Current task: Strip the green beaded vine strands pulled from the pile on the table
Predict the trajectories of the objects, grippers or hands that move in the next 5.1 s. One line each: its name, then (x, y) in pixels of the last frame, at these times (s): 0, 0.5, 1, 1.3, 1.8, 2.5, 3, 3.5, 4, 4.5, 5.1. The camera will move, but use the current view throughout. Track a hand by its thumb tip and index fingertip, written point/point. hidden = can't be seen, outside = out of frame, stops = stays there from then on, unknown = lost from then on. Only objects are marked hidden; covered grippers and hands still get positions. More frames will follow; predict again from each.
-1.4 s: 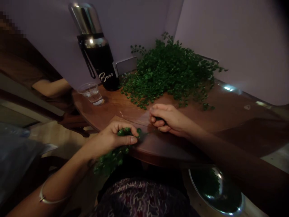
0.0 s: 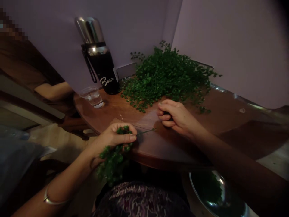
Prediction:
green leafy vine strand: (115, 154) (127, 148) (126, 141) (129, 141) (130, 143) (135, 140) (133, 126) (141, 101) (144, 106) (146, 103) (141, 106)
left hand: (140, 139)/(137, 137) (142, 128)/(143, 113) (127, 113)/(125, 107) (125, 103)/(121, 94) (141, 118)/(145, 116) (153, 110)/(150, 112) (151, 101)/(151, 105) (151, 80)/(151, 77) (159, 92)/(157, 88) (162, 86)/(165, 78) (152, 89)/(154, 82)
right hand: (158, 107)/(163, 109) (149, 130)/(154, 132) (151, 118)/(158, 122) (151, 114)/(158, 119) (155, 108)/(156, 115) (154, 112)/(152, 109) (157, 108)/(163, 114) (222, 87)/(214, 90) unknown

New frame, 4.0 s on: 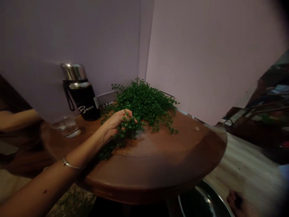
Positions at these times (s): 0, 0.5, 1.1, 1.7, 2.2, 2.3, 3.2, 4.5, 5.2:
green leafy vine strand: (121, 133) (122, 131) (118, 133) (117, 140) (119, 136) (120, 137) (119, 134) (123, 134) (124, 137)
left hand: (133, 120)/(131, 116) (134, 116)/(137, 109) (128, 117)/(129, 111) (131, 127)/(133, 126) (132, 123)/(132, 122) (132, 123)/(132, 122) (132, 124)/(133, 117) (134, 122)/(133, 123) (136, 127)/(136, 128)

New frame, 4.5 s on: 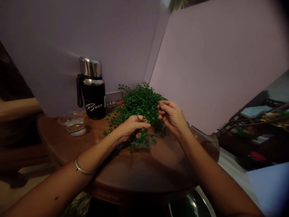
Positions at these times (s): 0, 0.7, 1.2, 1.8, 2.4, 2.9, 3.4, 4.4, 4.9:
green leafy vine strand: (139, 137) (137, 140) (137, 142) (141, 142) (141, 139) (142, 144) (139, 141) (144, 145) (141, 144)
left hand: (151, 126)/(148, 127) (151, 131)/(149, 132) (151, 133)/(150, 133) (153, 134)/(151, 134) (152, 131)/(151, 131) (155, 137)/(152, 137) (152, 131)/(149, 131) (156, 138)/(153, 137) (154, 135)/(152, 134)
right hand: (160, 106)/(160, 104) (151, 130)/(148, 127) (151, 127)/(152, 129) (164, 118)/(168, 120) (165, 125)/(161, 132) (162, 131)/(163, 135) (178, 125)/(182, 129) (171, 127)/(174, 135) (186, 125)/(188, 130)

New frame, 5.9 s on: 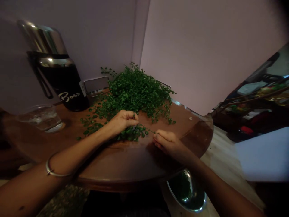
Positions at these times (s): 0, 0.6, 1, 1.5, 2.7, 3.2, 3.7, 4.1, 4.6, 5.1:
green leafy vine strand: (129, 133) (127, 129) (129, 131) (126, 133) (125, 131) (120, 124) (119, 122) (126, 121) (122, 117) (114, 118)
left hand: (140, 124)/(137, 124) (138, 120)/(135, 120) (138, 118)/(135, 116) (140, 119)/(138, 122) (139, 114)/(137, 116) (129, 107)/(126, 108) (125, 108)/(128, 108) (130, 106)/(131, 106) (126, 100)/(125, 99) (121, 97)/(121, 100)
right hand: (154, 136)/(158, 145) (193, 142)/(198, 153) (160, 133)/(159, 136) (139, 118)/(142, 121) (135, 115)/(137, 122) (151, 127)/(152, 131) (224, 162)/(220, 162) unknown

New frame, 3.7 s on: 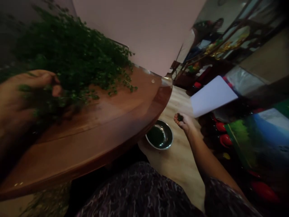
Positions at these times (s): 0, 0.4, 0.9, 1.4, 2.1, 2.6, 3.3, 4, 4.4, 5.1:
green leafy vine strand: (50, 104) (58, 100) (34, 93) (6, 97) (57, 101) (61, 104) (63, 105) (63, 101) (67, 104) (69, 106)
left hand: (48, 81)/(54, 80) (53, 76)/(53, 74) (22, 61)/(22, 59) outside (62, 91)/(57, 86) (68, 89)/(65, 92) (64, 83)/(65, 93) (69, 88)/(61, 94) (71, 91)/(66, 87) (68, 92)/(65, 86)

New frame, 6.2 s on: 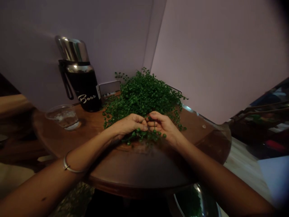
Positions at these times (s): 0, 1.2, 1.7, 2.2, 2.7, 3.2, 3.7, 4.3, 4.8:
green leafy vine strand: (141, 135) (139, 132) (137, 127) (139, 131) (139, 135) (137, 128) (138, 127) (137, 125) (138, 132)
left hand: (148, 129)/(148, 130) (149, 126)/(146, 125) (145, 121)/(143, 121) (148, 124)/(146, 126) (151, 125)/(149, 129) (149, 125)/(147, 126) (147, 119)/(143, 120) (146, 113)/(136, 119) (148, 119)/(137, 123)
right hand: (151, 116)/(154, 117) (164, 105)/(166, 110) (156, 109)/(154, 114) (157, 110)/(158, 116) (162, 102)/(163, 109) (176, 98)/(178, 103) (158, 107)/(154, 112) (149, 121)/(151, 126) (170, 125)/(171, 128)

